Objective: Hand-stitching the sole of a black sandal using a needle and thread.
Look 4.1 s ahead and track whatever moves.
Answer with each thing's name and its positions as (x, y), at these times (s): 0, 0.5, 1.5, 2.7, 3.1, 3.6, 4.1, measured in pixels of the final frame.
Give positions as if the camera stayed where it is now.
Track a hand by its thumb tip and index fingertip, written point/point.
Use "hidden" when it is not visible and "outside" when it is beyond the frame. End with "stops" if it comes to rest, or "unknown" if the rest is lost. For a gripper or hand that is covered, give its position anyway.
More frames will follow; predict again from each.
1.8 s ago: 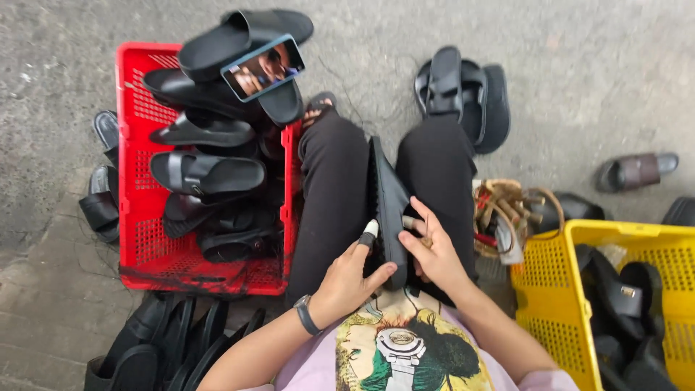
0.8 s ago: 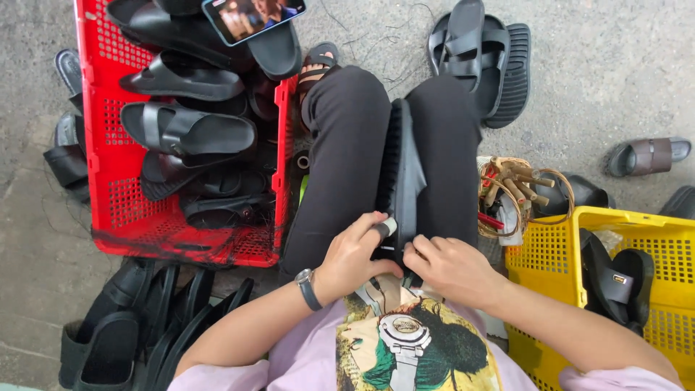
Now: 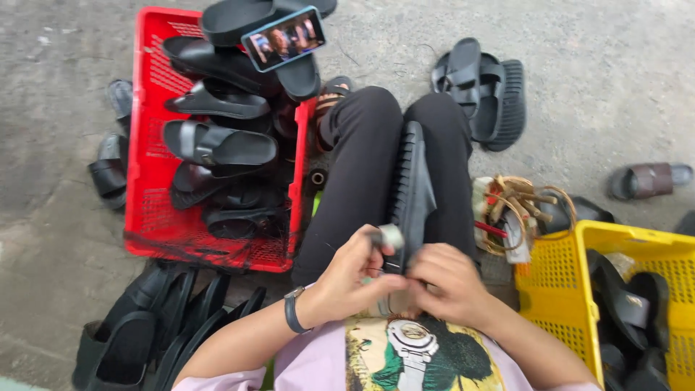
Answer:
stitching awl needle: (404, 269) (410, 263) (446, 254) (409, 261) (419, 255) stops
black thread: (332, 248) (380, 253) (370, 252) (333, 236) (336, 235) (388, 252) (395, 252)
left hand: (387, 281)/(392, 244) (377, 256)/(372, 246) (355, 253)/(335, 247) (403, 274)/(384, 256) (401, 275)/(394, 236) (400, 269)/(375, 259) (394, 265)/(390, 241)
right hand: (414, 283)/(414, 280) (413, 276)/(416, 254) (475, 267)/(455, 245) (420, 275)/(422, 260) (436, 275)/(420, 250) (424, 268)/(413, 242) (420, 266)/(418, 246)

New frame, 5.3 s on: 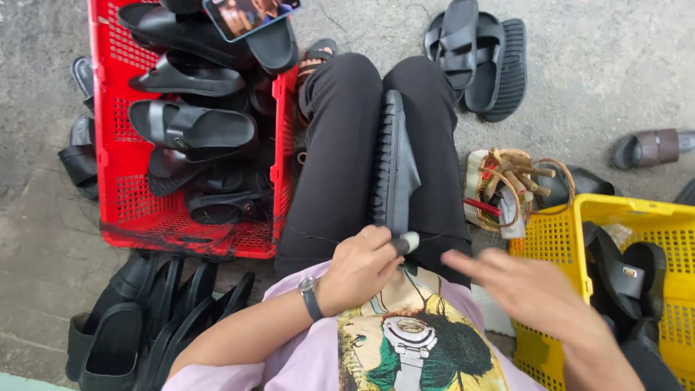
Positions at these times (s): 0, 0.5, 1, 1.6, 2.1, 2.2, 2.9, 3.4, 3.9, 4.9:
stitching awl needle: hidden (433, 251) (418, 264) (429, 249) (437, 249) (435, 246) (425, 251) (424, 256) (423, 261) (402, 240)
black thread: (320, 237) (317, 232) (340, 241) (362, 238) (320, 223) (320, 221) (316, 232) (323, 224) (312, 223) hidden
left hand: (399, 263)/(396, 254) (408, 276)/(396, 246) (295, 239)/(282, 238) (42, 258)/(64, 254) (411, 256)/(391, 253) (413, 251)/(396, 250) (394, 277)/(404, 265) (409, 267)/(397, 220) (378, 236)/(367, 252) (386, 254)/(374, 215)
right hand: (483, 280)/(449, 252) (425, 262)/(420, 252) (410, 267)/(403, 262) (428, 244)/(429, 253) (431, 245)/(424, 254) (429, 242)/(423, 252) (426, 263)/(419, 252) (508, 253)/(513, 233) (418, 272)/(424, 250) (429, 249)/(404, 232)

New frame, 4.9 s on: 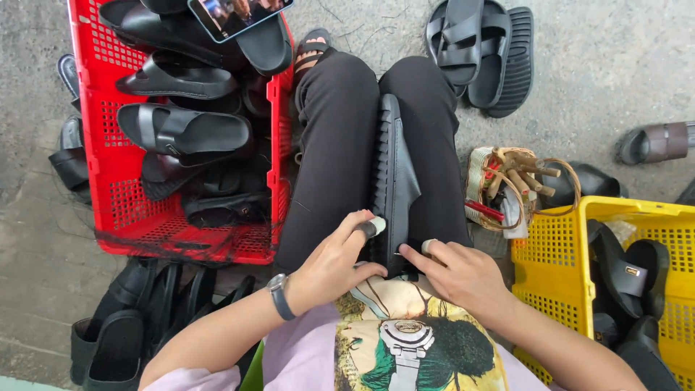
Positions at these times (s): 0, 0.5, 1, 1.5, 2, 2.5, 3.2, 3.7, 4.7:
black sandal with ridged sole: (393, 182) (399, 182) (405, 184) (400, 182) (397, 185) (402, 194) (397, 186) stops
stitching awl needle: (402, 255) (400, 256) (401, 257) (415, 275) (420, 263) (417, 267) (396, 250) (399, 253) (425, 257)
black thread: hidden hidden (296, 245) (315, 244) (306, 246) (369, 225) (375, 241) (379, 251) (305, 245)
left hand: (385, 272)/(373, 231) (392, 271)/(366, 242) (382, 273)/(379, 246) (387, 290)/(389, 286) (381, 265)/(379, 271) (345, 162)/(351, 177) (387, 270)/(376, 239) (382, 268)/(373, 248) (383, 273)/(369, 270)
right hand: (429, 265)/(404, 247) (408, 265)/(402, 248) (424, 274)/(410, 254) (445, 280)/(427, 261) (438, 283)/(428, 246) (426, 282)/(417, 256) (412, 268)/(403, 248) (421, 271)/(409, 248) (444, 278)/(433, 239)

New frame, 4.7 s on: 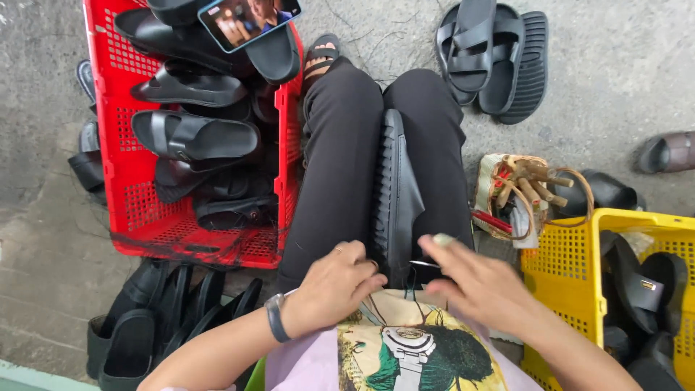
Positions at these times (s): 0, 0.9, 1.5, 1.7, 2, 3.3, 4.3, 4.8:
stitching awl needle: (424, 264) (404, 257) (403, 263) (395, 260) (404, 258) hidden (401, 260) (394, 255)
black thread: (306, 251) (313, 212) (316, 220) hidden hidden (307, 253) (364, 246) (368, 249)
left hand: (382, 279)/(368, 276) (367, 242)/(365, 208) (387, 277)/(379, 235) (388, 278)/(381, 243) (388, 275)/(380, 247) (389, 290)/(369, 283) (353, 230)/(349, 215) (382, 269)/(365, 245)
right hand: (442, 285)/(431, 246) (433, 273)/(406, 246) (430, 277)/(406, 250) (415, 277)/(404, 257) (419, 278)/(414, 259) (599, 231)/(601, 220) (431, 276)/(404, 251) (407, 271)/(401, 250)

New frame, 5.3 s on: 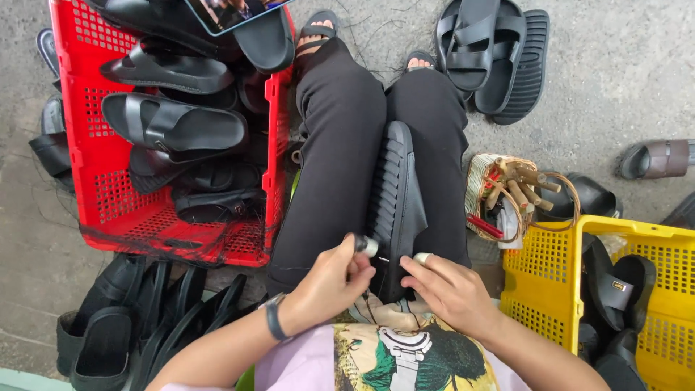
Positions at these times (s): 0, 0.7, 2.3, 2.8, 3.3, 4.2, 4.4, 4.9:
stitching awl needle: (395, 263) (394, 258) hidden (411, 276) (408, 271) (402, 262) (400, 256) (399, 263)
black thread: (376, 257) (374, 259) (305, 254) (310, 256) (426, 258) (362, 241) (304, 210) (371, 256)
left hand: (372, 274)/(363, 256) (375, 293)/(364, 283) (392, 301)/(369, 298) (395, 295)/(380, 296) (383, 284)/(367, 257) (334, 207)/(334, 185) (381, 275)/(378, 226) (382, 284)/(362, 273)
right hand: (409, 284)/(407, 261) (413, 280)/(409, 256) (589, 248)/(591, 244) (431, 288)/(425, 272) (589, 253)/(583, 238) (430, 278)/(407, 252) (430, 274)/(405, 247) (409, 278)/(406, 254)

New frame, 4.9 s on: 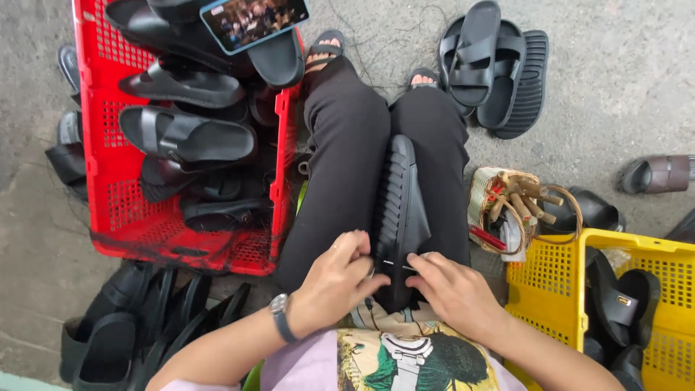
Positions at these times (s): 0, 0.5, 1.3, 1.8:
stitching awl needle: (405, 267) (412, 272) (431, 270) hidden
black thread: (378, 261) (391, 264) (316, 255) (451, 276)
left hand: (389, 289)/(369, 277) (389, 279)/(387, 261) (401, 296)/(391, 284) (388, 286)/(370, 264)
right hand: (415, 282)/(412, 258) (451, 292)/(432, 267) (469, 294)/(449, 267) (599, 302)/(576, 293)

